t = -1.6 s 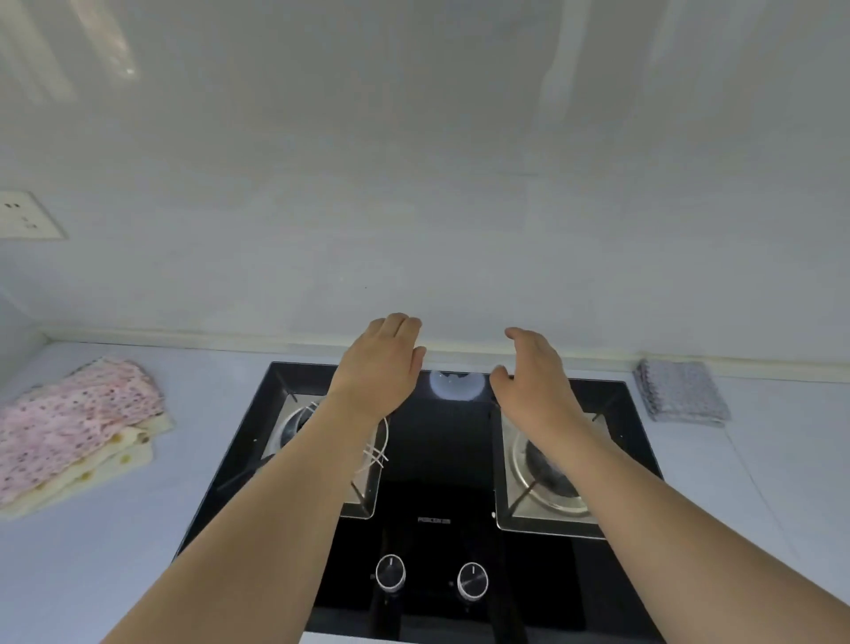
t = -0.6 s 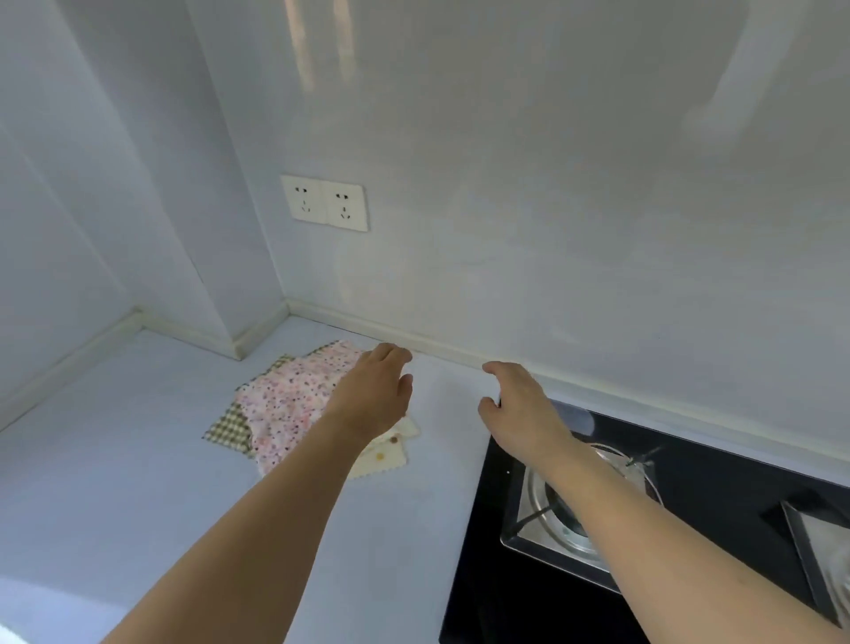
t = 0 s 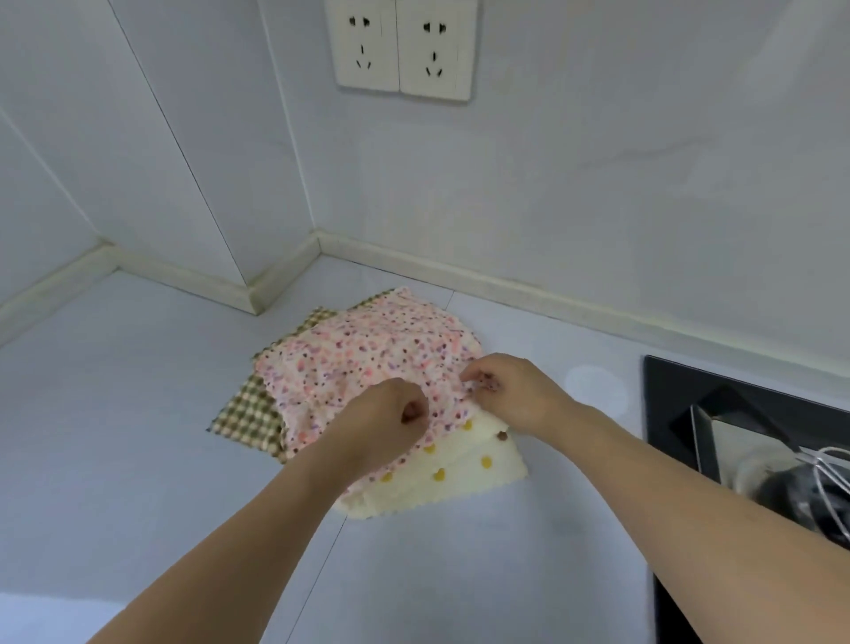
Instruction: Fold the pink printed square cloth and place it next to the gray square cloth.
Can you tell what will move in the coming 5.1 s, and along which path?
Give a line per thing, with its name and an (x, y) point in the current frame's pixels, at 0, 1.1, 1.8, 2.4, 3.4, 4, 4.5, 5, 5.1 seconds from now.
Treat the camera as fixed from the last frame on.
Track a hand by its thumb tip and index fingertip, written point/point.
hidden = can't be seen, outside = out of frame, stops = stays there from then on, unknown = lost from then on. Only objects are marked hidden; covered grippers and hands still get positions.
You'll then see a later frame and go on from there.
pink printed square cloth: (372, 365) (453, 441) (490, 546) (454, 570) (448, 533) (441, 541) (485, 555) (469, 559) (460, 553)
left hand: (423, 415)/(424, 421) (295, 542)/(312, 533) (338, 528)/(356, 528) outside (313, 619)/(322, 628) outside outside outside (301, 627)/(299, 634)
right hand: (475, 390)/(460, 382) (639, 583)/(624, 540) (659, 585)/(585, 522) outside outside outside outside outside/(612, 632) outside/(592, 631)

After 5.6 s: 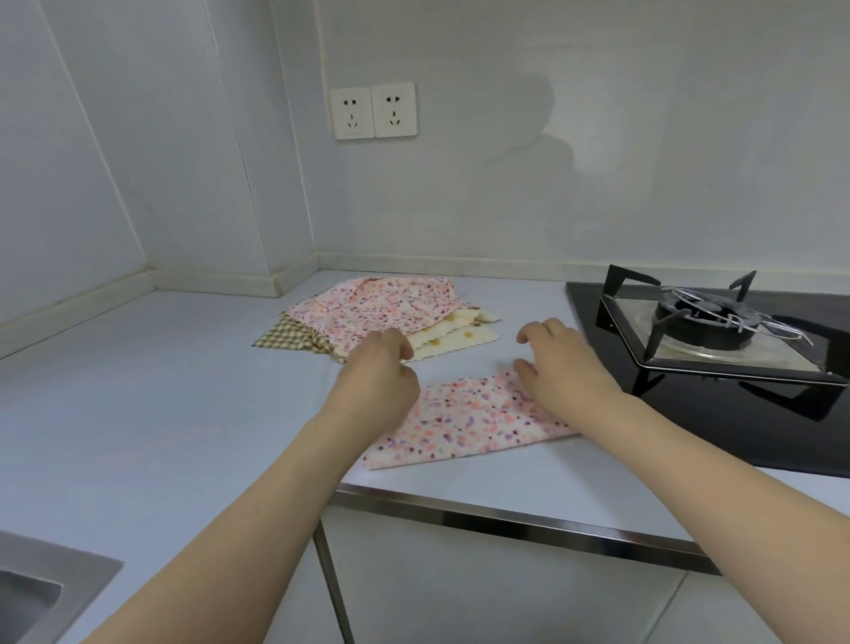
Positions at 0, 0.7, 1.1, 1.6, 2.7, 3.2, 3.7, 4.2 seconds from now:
pink printed square cloth: (462, 417) (470, 417) (472, 418) (479, 411) (454, 420) (450, 419) (464, 414) (469, 404)
left hand: (395, 363)/(407, 346) (439, 416)/(426, 381) (464, 429)/(463, 395) (475, 413)/(456, 381) (408, 394)/(399, 387) (350, 426)/(390, 424) (381, 437)/(385, 435) (444, 360)/(425, 378)
right hand: (520, 358)/(520, 337) (503, 399)/(490, 369) (490, 421)/(491, 369) (509, 404)/(498, 367) (497, 370)/(475, 337) (431, 443)/(441, 381) (405, 480)/(427, 488) (499, 372)/(523, 403)

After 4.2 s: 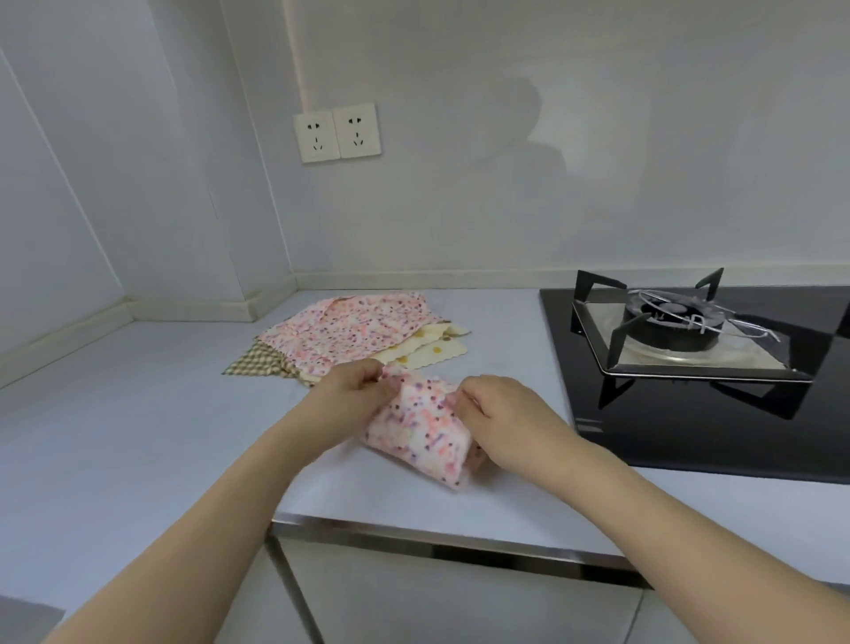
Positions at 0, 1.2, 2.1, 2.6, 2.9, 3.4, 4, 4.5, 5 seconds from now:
pink printed square cloth: (422, 425) (468, 400) (456, 419) (451, 418) (453, 422) (468, 399) (477, 407) (509, 318) (820, 176)
left hand: (398, 381)/(378, 401) (469, 447)/(462, 439) (436, 412)/(436, 402) (419, 408)/(421, 395) (419, 400)/(421, 403) (437, 370)/(429, 374) (444, 349)/(441, 377) (466, 257)/(474, 267) (764, 92)/(777, 115)
right hand: (449, 391)/(474, 422) (488, 386)/(479, 373) (489, 395)/(484, 394) (467, 411)/(496, 386) (477, 406)/(505, 403) (498, 376)/(501, 325) (516, 355)/(495, 349) (547, 287)/(533, 299) outside

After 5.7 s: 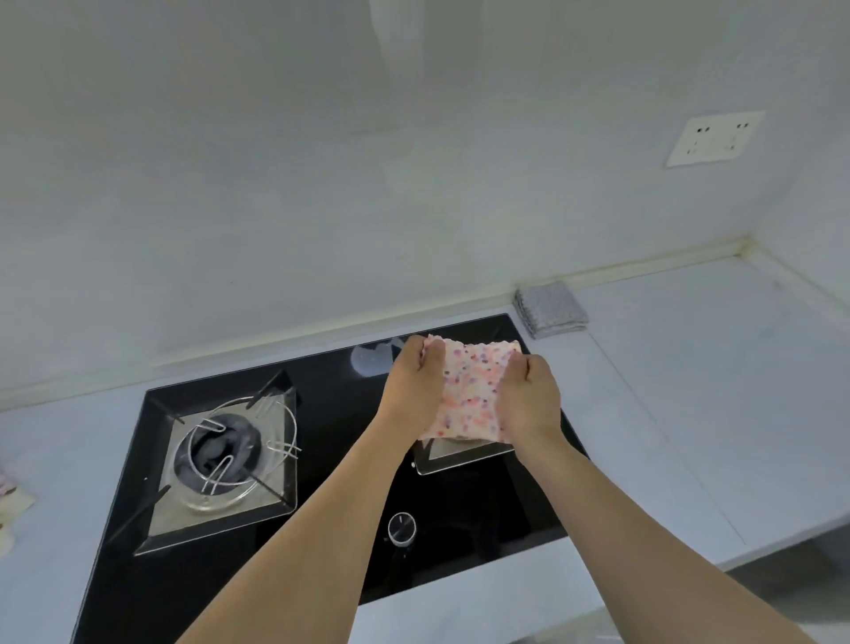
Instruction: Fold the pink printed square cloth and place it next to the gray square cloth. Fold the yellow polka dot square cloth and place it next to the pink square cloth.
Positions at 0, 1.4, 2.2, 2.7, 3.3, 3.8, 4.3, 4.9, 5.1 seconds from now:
pink printed square cloth: (469, 389) (595, 312) (601, 303) (601, 303) (601, 303) hidden hidden hidden hidden
left hand: (436, 338)/(444, 354) (590, 278)/(582, 273) (546, 315)/(533, 301) (375, 348)/(360, 324) (110, 398)/(105, 368) outside outside outside outside
right hand: (522, 350)/(509, 362) (635, 289)/(635, 281) (592, 306)/(585, 285) (451, 340)/(446, 308) (192, 378)/(190, 341) outside outside outside outside

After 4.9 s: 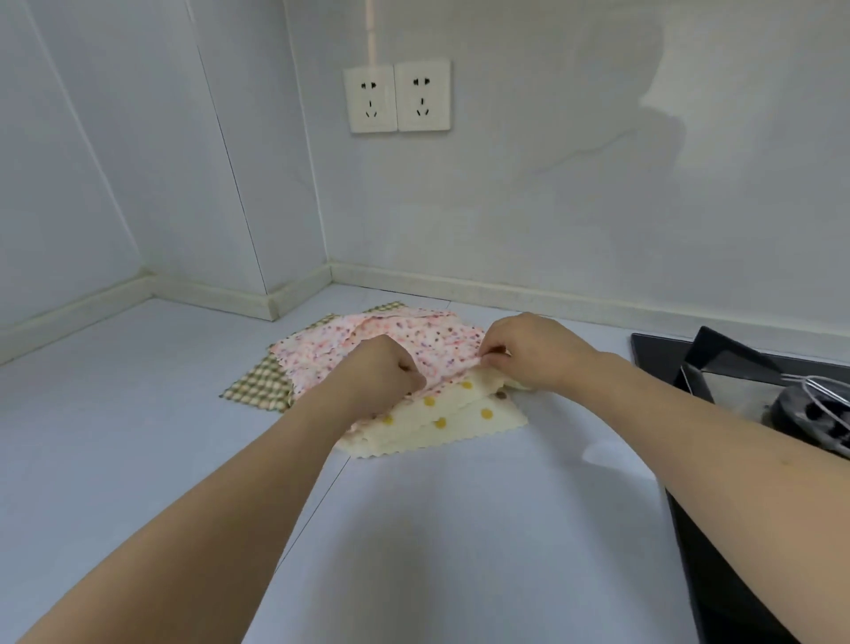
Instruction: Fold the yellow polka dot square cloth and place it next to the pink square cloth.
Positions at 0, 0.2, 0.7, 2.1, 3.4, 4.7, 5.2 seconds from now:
pink printed square cloth: (379, 340) (409, 341) (498, 418) (502, 527) (495, 474) (522, 521) (484, 502)
left hand: (415, 377)/(397, 389) (392, 338)/(394, 358) (483, 261)/(417, 299) (355, 615)/(373, 609) (315, 458)/(309, 473) (352, 533)/(327, 543) (364, 492)/(359, 493)
right hand: (484, 355)/(480, 359) (489, 336)/(482, 344) (642, 242)/(635, 274) outside/(610, 633) (671, 511)/(662, 511) (646, 485)/(644, 497) (558, 462)/(567, 443)

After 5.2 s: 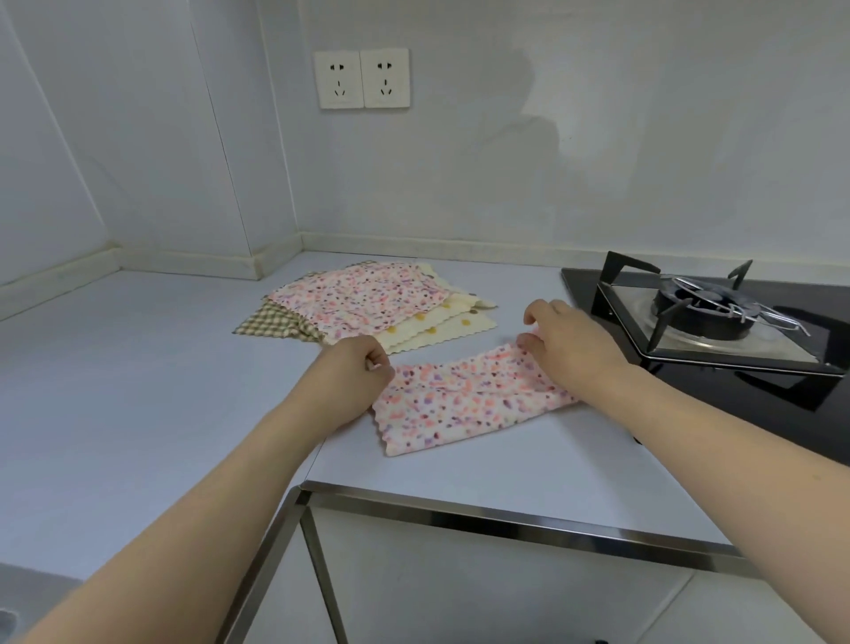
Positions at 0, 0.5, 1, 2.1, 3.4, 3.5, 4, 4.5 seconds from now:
pink printed square cloth: (467, 396) (473, 397) (479, 395) (464, 407) (472, 392) (469, 402) (467, 438) (480, 435)
left hand: (390, 365)/(385, 368) (456, 398)/(447, 401) (449, 411)/(441, 402) (396, 373)/(390, 386) (377, 420)/(415, 401) (375, 451)/(410, 412) (391, 497)/(388, 492) (413, 428)/(413, 433)
right hand: (525, 332)/(529, 322) (489, 368)/(489, 356) (519, 371)/(518, 341) (507, 371)/(502, 335) (426, 469)/(448, 384) (431, 505)/(442, 429) (484, 504)/(479, 502) (514, 450)/(521, 467)

